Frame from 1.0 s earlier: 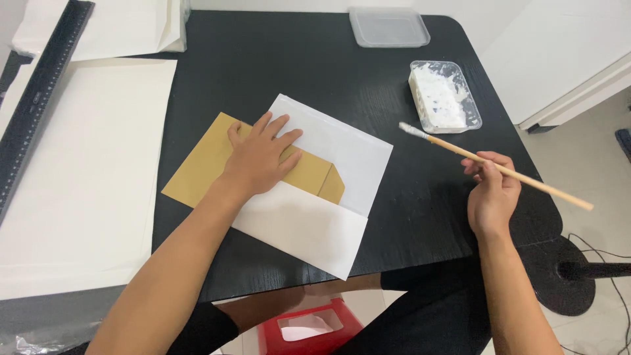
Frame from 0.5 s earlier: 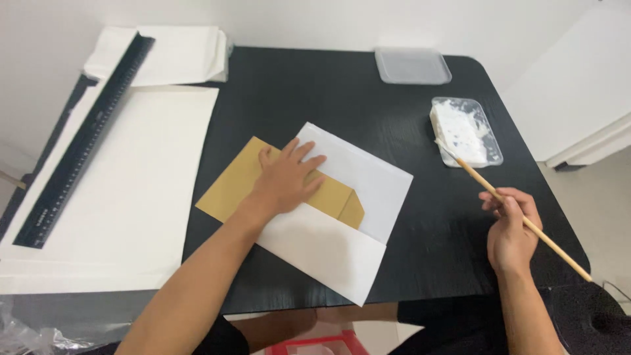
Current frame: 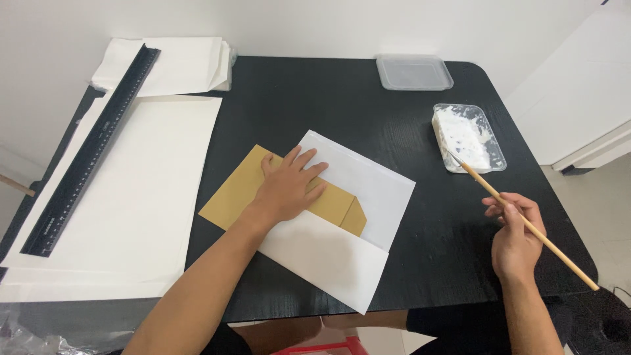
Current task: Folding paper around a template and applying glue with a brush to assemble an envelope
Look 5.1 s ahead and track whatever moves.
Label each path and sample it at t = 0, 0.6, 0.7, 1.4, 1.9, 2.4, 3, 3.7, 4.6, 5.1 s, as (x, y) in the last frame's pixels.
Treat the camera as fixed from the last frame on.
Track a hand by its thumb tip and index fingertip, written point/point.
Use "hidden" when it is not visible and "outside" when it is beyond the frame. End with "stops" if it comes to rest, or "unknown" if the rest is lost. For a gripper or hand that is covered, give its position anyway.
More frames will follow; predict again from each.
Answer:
long wooden glue brush: (521, 218) (518, 216) (518, 215) (520, 214) (517, 210) (513, 212) (542, 189) (546, 179) (535, 174) (549, 184)
left hand: (323, 182)/(326, 167) (321, 183)/(322, 172) (320, 181)/(318, 178) stops
right hand: (508, 204)/(504, 198) (501, 204)/(501, 197) (501, 204)/(500, 196) (506, 201)/(504, 197) (511, 199)/(499, 198) (504, 200)/(494, 198) (518, 174)/(522, 175) (515, 168)/(520, 168) (523, 160)/(515, 158) (532, 170)/(531, 164)

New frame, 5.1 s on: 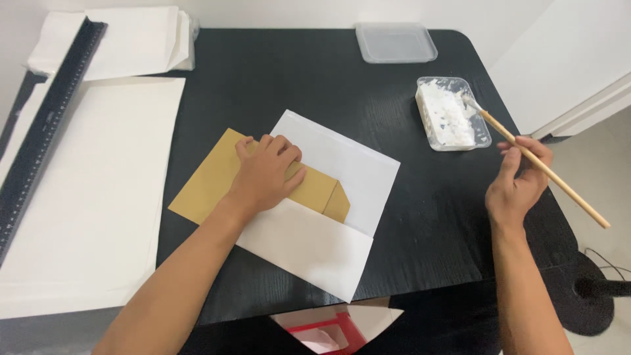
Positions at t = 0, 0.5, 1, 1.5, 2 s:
long wooden glue brush: (535, 161) (536, 158) (525, 148) (526, 126) (541, 104)
right hand: (518, 147)/(518, 141) (515, 145)/(512, 142) (497, 139)/(492, 135) (499, 127)/(487, 124) (515, 114)/(502, 109)

